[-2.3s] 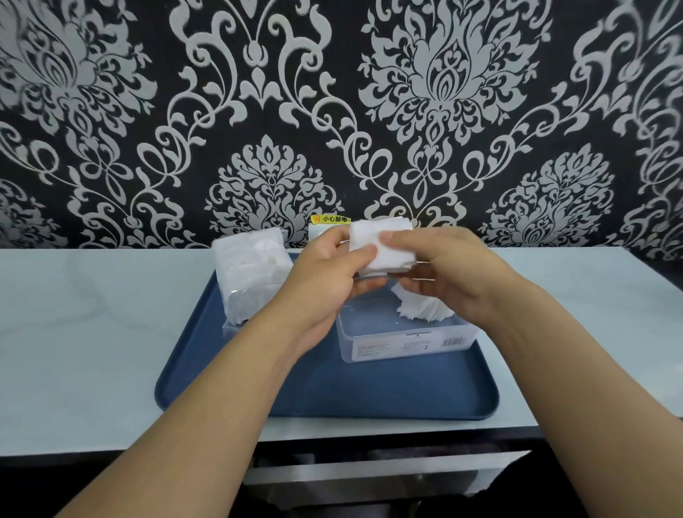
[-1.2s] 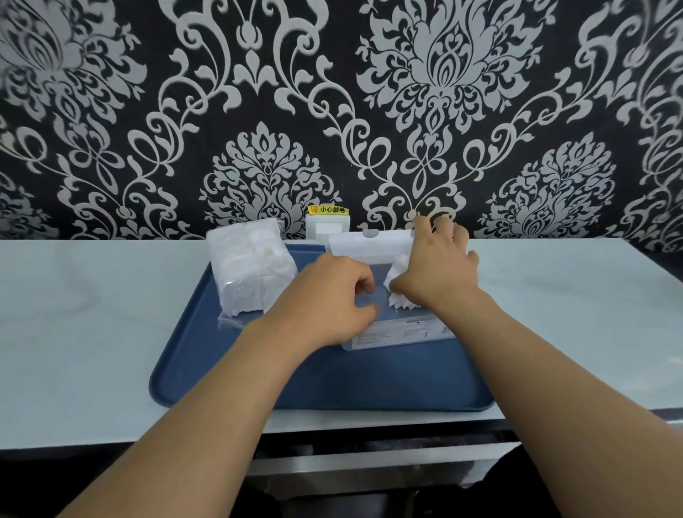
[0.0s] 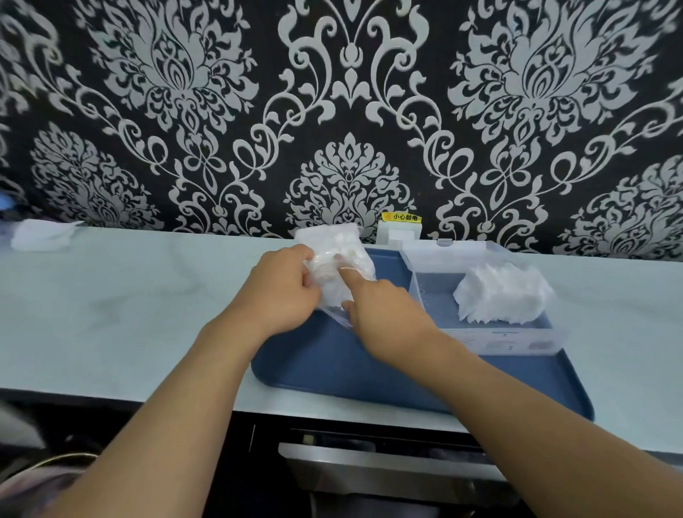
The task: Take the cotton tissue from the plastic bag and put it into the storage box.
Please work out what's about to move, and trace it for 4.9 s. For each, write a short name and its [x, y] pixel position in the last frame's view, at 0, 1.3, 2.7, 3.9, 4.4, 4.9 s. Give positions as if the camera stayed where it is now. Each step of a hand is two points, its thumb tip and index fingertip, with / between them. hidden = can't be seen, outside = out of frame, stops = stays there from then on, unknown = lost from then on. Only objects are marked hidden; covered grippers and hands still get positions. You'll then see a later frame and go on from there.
clear plastic bag of cotton tissues: [335, 267] [337, 275] [341, 264] [341, 264] [353, 272] [353, 260]
stack of white cotton tissues: hidden [390, 242] [453, 244] [452, 305] [464, 295] hidden
left hand: [307, 281]/[315, 251] [311, 269]/[313, 238] [449, 245]/[426, 219] [428, 300]/[437, 300] [350, 316]/[355, 244] [341, 231]/[339, 242]
right hand: [350, 304]/[335, 257] [393, 241]/[392, 240] [464, 239]/[473, 222] [441, 276]/[453, 291] [359, 327]/[355, 343] [364, 283]/[350, 238]

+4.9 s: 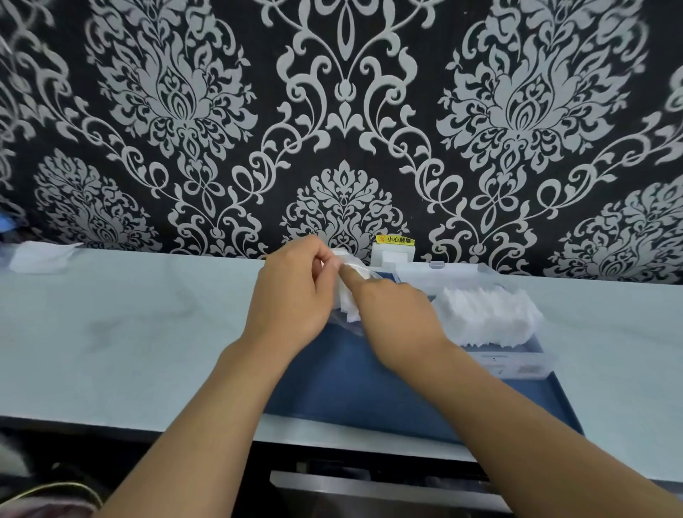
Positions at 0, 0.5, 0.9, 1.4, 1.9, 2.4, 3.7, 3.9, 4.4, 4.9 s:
clear plastic bag of cotton tissues: [346, 284] [356, 290] [365, 291] [349, 299] [338, 300] [335, 300] [350, 294] stops
stack of white cotton tissues: hidden hidden hidden hidden hidden [348, 319] [411, 275] [414, 279] [415, 271] [423, 281]
left hand: [333, 257]/[332, 268] [345, 255]/[345, 265] [355, 256]/[356, 266] [347, 308]/[347, 272] [330, 313]/[314, 272] [321, 302]/[317, 268] [414, 275]/[423, 251] [422, 277]/[428, 252] [408, 243]/[426, 252] [415, 267]/[426, 264]
right hand: [357, 307]/[342, 263] [368, 294]/[347, 261] [384, 300]/[363, 277] [369, 317]/[367, 308] [358, 317]/[347, 290] [359, 325]/[354, 314] [428, 270]/[419, 255] [423, 266]/[419, 255] [435, 254]/[438, 267] [439, 265]/[435, 265]

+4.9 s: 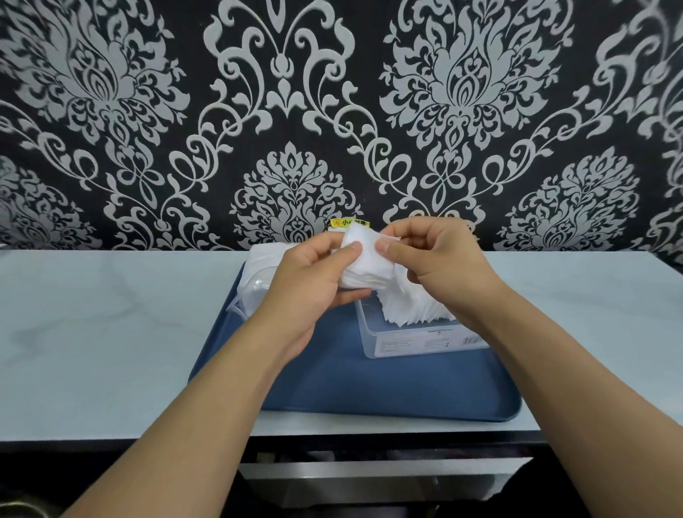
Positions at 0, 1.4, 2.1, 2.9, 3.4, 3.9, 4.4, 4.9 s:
stack of white cotton tissues: [366, 262] [367, 263] [358, 258] [371, 266] [388, 245] [393, 308] [391, 307] hidden
single white cotton tissue: hidden [368, 252] [407, 190] [373, 259] hidden hidden hidden hidden
left hand: [357, 247]/[368, 244] [363, 255]/[370, 242] [358, 267]/[360, 238] [349, 231]/[371, 236] [363, 237]/[368, 223] [387, 317]/[373, 321] [390, 321]/[373, 323] [299, 297]/[304, 246]
right hand: [380, 244]/[378, 245] [379, 242]/[380, 246] [430, 192]/[420, 196] [387, 246]/[383, 250] [386, 238]/[396, 252] [386, 283]/[405, 270] [366, 276]/[372, 273] [336, 272]/[320, 280]

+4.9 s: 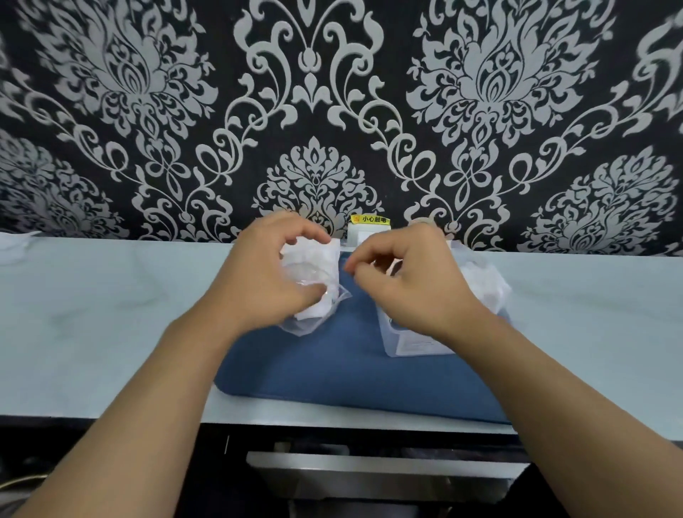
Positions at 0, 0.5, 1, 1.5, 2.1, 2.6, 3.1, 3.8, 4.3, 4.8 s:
clear plastic bag of cotton tissues: [314, 281] [308, 272] [307, 270] [306, 270] [312, 271] [308, 270] [310, 267] [302, 265] [296, 267] [295, 265]
stack of white cotton tissues: hidden hidden hidden hidden hidden hidden hidden [310, 282] [305, 276] [359, 263]
left hand: [323, 290]/[328, 240] [273, 272]/[290, 271] [276, 266]/[291, 241] [280, 269]/[289, 240] [309, 273]/[300, 259] [292, 281]/[304, 263] [292, 285]/[306, 265] [293, 293]/[291, 260] [269, 286]/[282, 252] [333, 232]/[346, 233]
right hand: [361, 266]/[345, 274] [321, 292]/[317, 282] [339, 283]/[327, 247] [336, 288]/[333, 286] [322, 290]/[335, 288] [321, 289]/[298, 256] [322, 284]/[314, 249] [321, 291]/[308, 273] [313, 290]/[309, 283] [358, 265]/[351, 256]

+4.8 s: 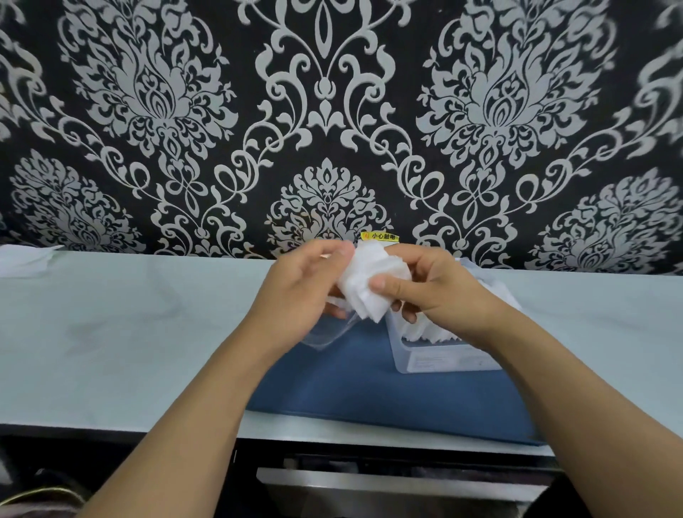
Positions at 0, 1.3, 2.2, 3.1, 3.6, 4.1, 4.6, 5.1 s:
stack of white cotton tissues: [372, 281] [418, 280] [419, 259] [403, 265] [461, 244] [395, 292] [419, 314] [419, 327]
left hand: [348, 252]/[360, 252] [396, 262]/[415, 280] [395, 269]/[411, 272] [400, 267]/[406, 270] [417, 313]/[402, 292] [401, 341]/[402, 346] [400, 338]/[402, 356] [416, 339]/[406, 330]
right hand: [371, 283]/[364, 274] [416, 270]/[412, 264] [445, 237]/[445, 237] [409, 249]/[416, 239] [451, 240]/[463, 253] [393, 283]/[398, 295] [413, 311]/[441, 317] [399, 286]/[422, 314]

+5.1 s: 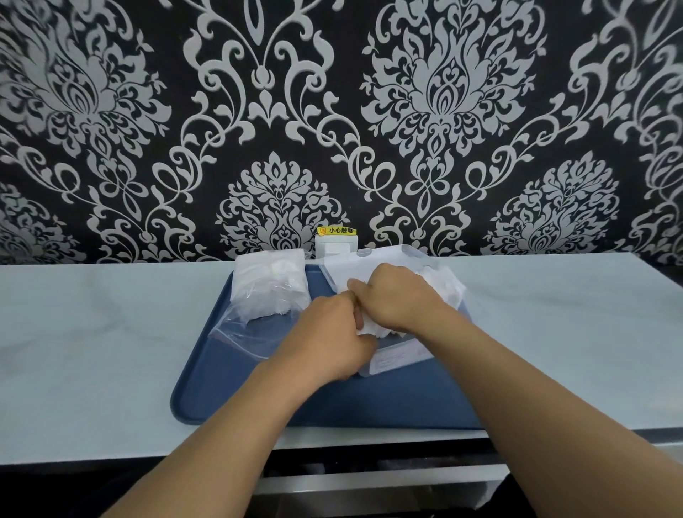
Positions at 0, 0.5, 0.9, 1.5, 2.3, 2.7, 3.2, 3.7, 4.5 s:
clear plastic bag of cotton tissues: [267, 293] [267, 293] [267, 293] [267, 293] [256, 280] [261, 279] [259, 304] [264, 308] [255, 308]
clear plastic storage box: [404, 326] [405, 324] [400, 319] [392, 318] [389, 307] stops
stack of white cotton tissues: [372, 320] [370, 305] hidden hidden hidden hidden hidden hidden hidden
left hand: [369, 334]/[359, 325] [382, 326]/[348, 308] [338, 319]/[339, 309] [360, 306]/[353, 306] [241, 284]/[237, 303] [273, 320]/[261, 331] [268, 325]/[244, 261] [280, 353]/[278, 270] [265, 332]/[259, 277]
right hand: [351, 280]/[374, 307] [414, 306]/[403, 322] [399, 324]/[380, 329] [370, 302]/[347, 310] [277, 306]/[277, 294] [284, 318]/[282, 259] [288, 329]/[285, 291] [283, 325]/[282, 296] [282, 322]/[257, 298]

